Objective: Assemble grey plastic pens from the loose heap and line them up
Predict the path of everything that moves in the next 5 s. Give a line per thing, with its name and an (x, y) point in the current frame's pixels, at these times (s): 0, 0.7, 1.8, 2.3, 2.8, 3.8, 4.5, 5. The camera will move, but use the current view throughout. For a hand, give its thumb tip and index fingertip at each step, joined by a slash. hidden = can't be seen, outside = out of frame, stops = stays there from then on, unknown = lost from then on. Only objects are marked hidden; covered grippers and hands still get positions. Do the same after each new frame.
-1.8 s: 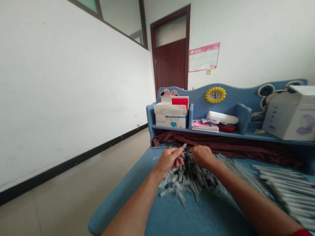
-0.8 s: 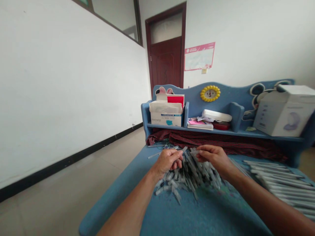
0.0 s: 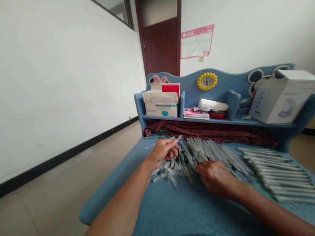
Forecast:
grey plastic pen: (177, 140) (177, 140) (192, 155) (197, 160) (197, 163) stops
left hand: (178, 141)/(178, 149) (177, 141)/(178, 148) (192, 156)/(190, 164) (196, 162)/(192, 169) (197, 165)/(192, 172) (197, 167)/(190, 176) (196, 165)/(190, 174) (197, 165)/(192, 173)
right hand: (202, 173)/(201, 178) (188, 160)/(189, 162) (207, 163)/(204, 155) (208, 162)/(206, 161) (207, 163)/(205, 163) (206, 166)/(202, 167) (205, 164)/(201, 164) (205, 163)/(206, 170)

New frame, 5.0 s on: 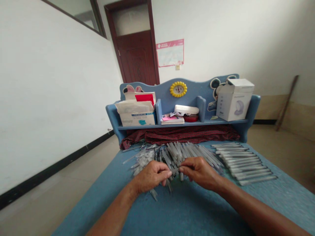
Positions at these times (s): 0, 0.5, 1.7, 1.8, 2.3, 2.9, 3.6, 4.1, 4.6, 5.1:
grey plastic pen: (174, 172) (174, 172) (174, 172) (174, 172) (174, 173) (174, 173) (175, 172) (166, 159) (159, 154) (159, 155)
left hand: (173, 173)/(170, 183) (172, 173)/(169, 182) (172, 175)/(171, 182) (172, 175)/(171, 182) (173, 176)/(172, 183) (173, 178)/(172, 178) (172, 177)/(174, 178) (168, 164)/(167, 166) (163, 156)/(161, 160) (163, 156)/(161, 159)
right hand: (180, 170)/(182, 176) (180, 170)/(183, 175) (180, 167)/(188, 181) (179, 170)/(181, 174) (179, 170)/(184, 178) (179, 169)/(187, 180) (181, 161)/(188, 175) (182, 167)/(183, 172) (181, 173)/(182, 175) (183, 172)/(182, 174)

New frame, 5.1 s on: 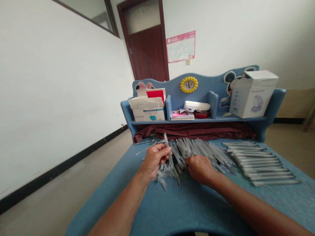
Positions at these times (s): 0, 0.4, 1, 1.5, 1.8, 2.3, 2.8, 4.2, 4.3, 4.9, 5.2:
grey plastic pen: (168, 147) (168, 148) (168, 148) (168, 148) (170, 149) (172, 153) (172, 155) (174, 151) (177, 152) (179, 186) (198, 153)
left hand: (172, 149)/(171, 151) (172, 149)/(171, 151) (172, 149)/(170, 152) (171, 147)/(170, 150) (172, 148)/(171, 151) (175, 153)/(173, 153) (175, 153)/(174, 154) (179, 151)/(177, 156) (182, 153)/(179, 159) (188, 170)/(180, 176) (183, 157)/(181, 168)
right hand: (192, 166)/(191, 168) (194, 170)/(190, 166) (198, 179)/(199, 177) (182, 173)/(183, 177) (181, 174)/(181, 175) (183, 169)/(184, 171) (184, 165)/(186, 168) (183, 164)/(182, 163) (185, 161)/(181, 159) (185, 166)/(179, 163) (219, 149)/(214, 150)

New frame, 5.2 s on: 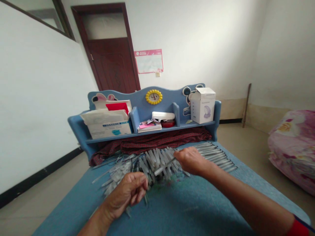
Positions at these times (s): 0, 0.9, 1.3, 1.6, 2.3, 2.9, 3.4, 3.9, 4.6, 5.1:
grey plastic pen: hidden hidden hidden hidden (149, 160) (132, 165) (121, 161) (121, 163) (136, 159) (136, 160)
left hand: (147, 176)/(146, 189) (139, 170)/(138, 177) (137, 168)/(137, 176) (138, 170)/(137, 177) (145, 157)/(144, 163) (129, 157)/(131, 159) (119, 154)/(122, 157) (120, 154)/(125, 155) (139, 163)/(141, 162) (138, 163)/(141, 163)
right hand: (183, 158)/(180, 160) (210, 150)/(209, 152) (177, 167)/(179, 169) (163, 167)/(167, 166) (158, 168)/(161, 176) (141, 174)/(150, 180) (144, 183)/(143, 184) (143, 182)/(143, 185) (156, 132)/(157, 135) (158, 131)/(159, 134)

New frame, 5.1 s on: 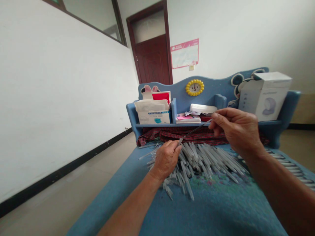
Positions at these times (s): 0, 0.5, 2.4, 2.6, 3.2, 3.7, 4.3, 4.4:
grey plastic pen: (179, 144) (181, 148) (183, 148) (184, 147) (187, 149) (188, 149) (189, 151) (190, 151)
thin dark pen refill: (198, 128) (190, 140) hidden hidden hidden hidden hidden hidden
left hand: (181, 147)/(182, 147) (184, 150)/(186, 149) (186, 151)/(186, 155) (187, 152)/(188, 156) (189, 154)/(191, 159) (191, 155)/(193, 159) (192, 158)/(193, 164) (192, 158)/(192, 165)
right hand: (212, 115)/(211, 120) (196, 127)/(196, 133) unknown

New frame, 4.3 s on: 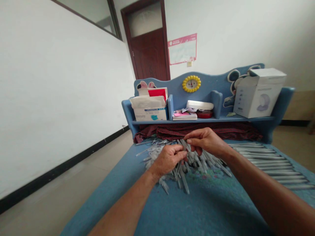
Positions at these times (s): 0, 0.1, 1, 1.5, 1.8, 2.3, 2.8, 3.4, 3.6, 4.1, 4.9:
right hand: (187, 142)/(183, 141) (188, 143)/(185, 143) (188, 144)/(189, 148) (187, 141)/(192, 148) (186, 140)/(196, 150) (185, 142)/(191, 150) (185, 143)/(193, 151) (186, 142)/(195, 151) (186, 145)/(194, 152) (188, 139)/(196, 148) (186, 152)/(190, 158)

